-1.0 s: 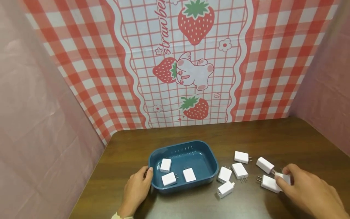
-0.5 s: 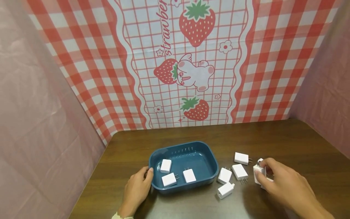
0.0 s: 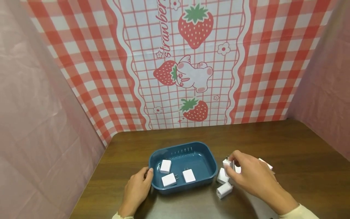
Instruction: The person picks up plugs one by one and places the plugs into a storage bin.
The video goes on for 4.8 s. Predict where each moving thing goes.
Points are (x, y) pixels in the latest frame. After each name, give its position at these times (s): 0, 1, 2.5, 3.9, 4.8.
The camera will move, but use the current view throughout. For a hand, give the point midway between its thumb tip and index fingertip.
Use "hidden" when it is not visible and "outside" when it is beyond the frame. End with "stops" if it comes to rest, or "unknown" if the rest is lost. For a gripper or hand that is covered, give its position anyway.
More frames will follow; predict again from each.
white plug: (229, 165) (194, 164) (197, 165) stops
right hand: (230, 164) (198, 162) (205, 158) (256, 173) (263, 180)

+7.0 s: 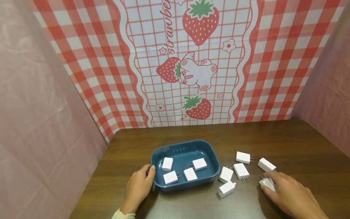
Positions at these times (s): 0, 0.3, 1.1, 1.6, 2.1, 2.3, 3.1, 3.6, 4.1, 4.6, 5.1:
white plug: (267, 184) (266, 183) (254, 179) (235, 166) (210, 160) (203, 158) (189, 161) stops
right hand: (264, 180) (263, 179) (254, 175) (236, 163) (213, 157) (207, 156) (192, 159) (193, 158) (209, 154) (226, 157) (239, 165)

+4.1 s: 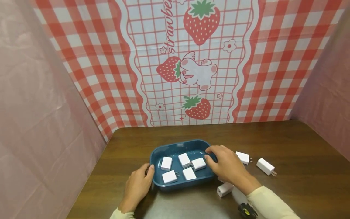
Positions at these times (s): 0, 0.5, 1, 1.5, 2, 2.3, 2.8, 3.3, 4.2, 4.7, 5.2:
white plug: (240, 170) (239, 169) (239, 168) (239, 170) (238, 170) (238, 169) (239, 168) (241, 165) (232, 164) (221, 162) (209, 159)
right hand: (208, 154) (225, 157) (238, 165) (240, 171) (239, 169) (238, 167) (239, 166) (242, 163) (236, 159) (225, 159) (211, 158)

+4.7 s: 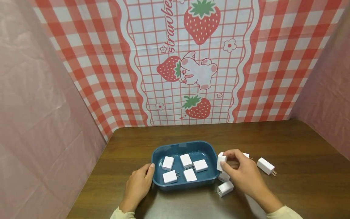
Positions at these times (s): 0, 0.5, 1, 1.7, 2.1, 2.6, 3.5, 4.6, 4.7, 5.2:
white plug: (221, 162) (209, 159) (196, 162) (203, 175) stops
right hand: (225, 158) (212, 158) (200, 163) (208, 164) (220, 163) (247, 163) (264, 163) (262, 167) (262, 166) (260, 163)

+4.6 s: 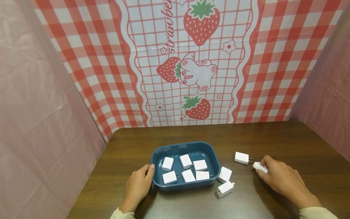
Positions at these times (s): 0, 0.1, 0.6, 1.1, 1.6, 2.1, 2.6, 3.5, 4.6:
white plug: (260, 167) (260, 167) (259, 164) (255, 160) (250, 158) (241, 155) (230, 153) (207, 152) (199, 155)
right hand: (262, 167) (261, 167) (260, 163) (256, 160) (251, 157) (242, 155) (232, 152) (210, 153) (205, 152)

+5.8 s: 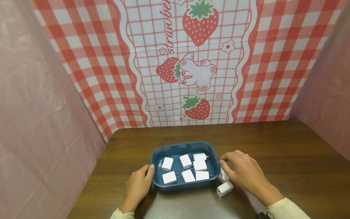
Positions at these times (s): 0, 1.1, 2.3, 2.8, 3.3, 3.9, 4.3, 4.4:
white plug: (225, 189) (224, 191) (228, 193) (227, 190) (225, 184) (224, 182) (220, 177) (218, 174)
right hand: (224, 162) (227, 190) (229, 197) (228, 193) (228, 187) (226, 185) (223, 180) (221, 177)

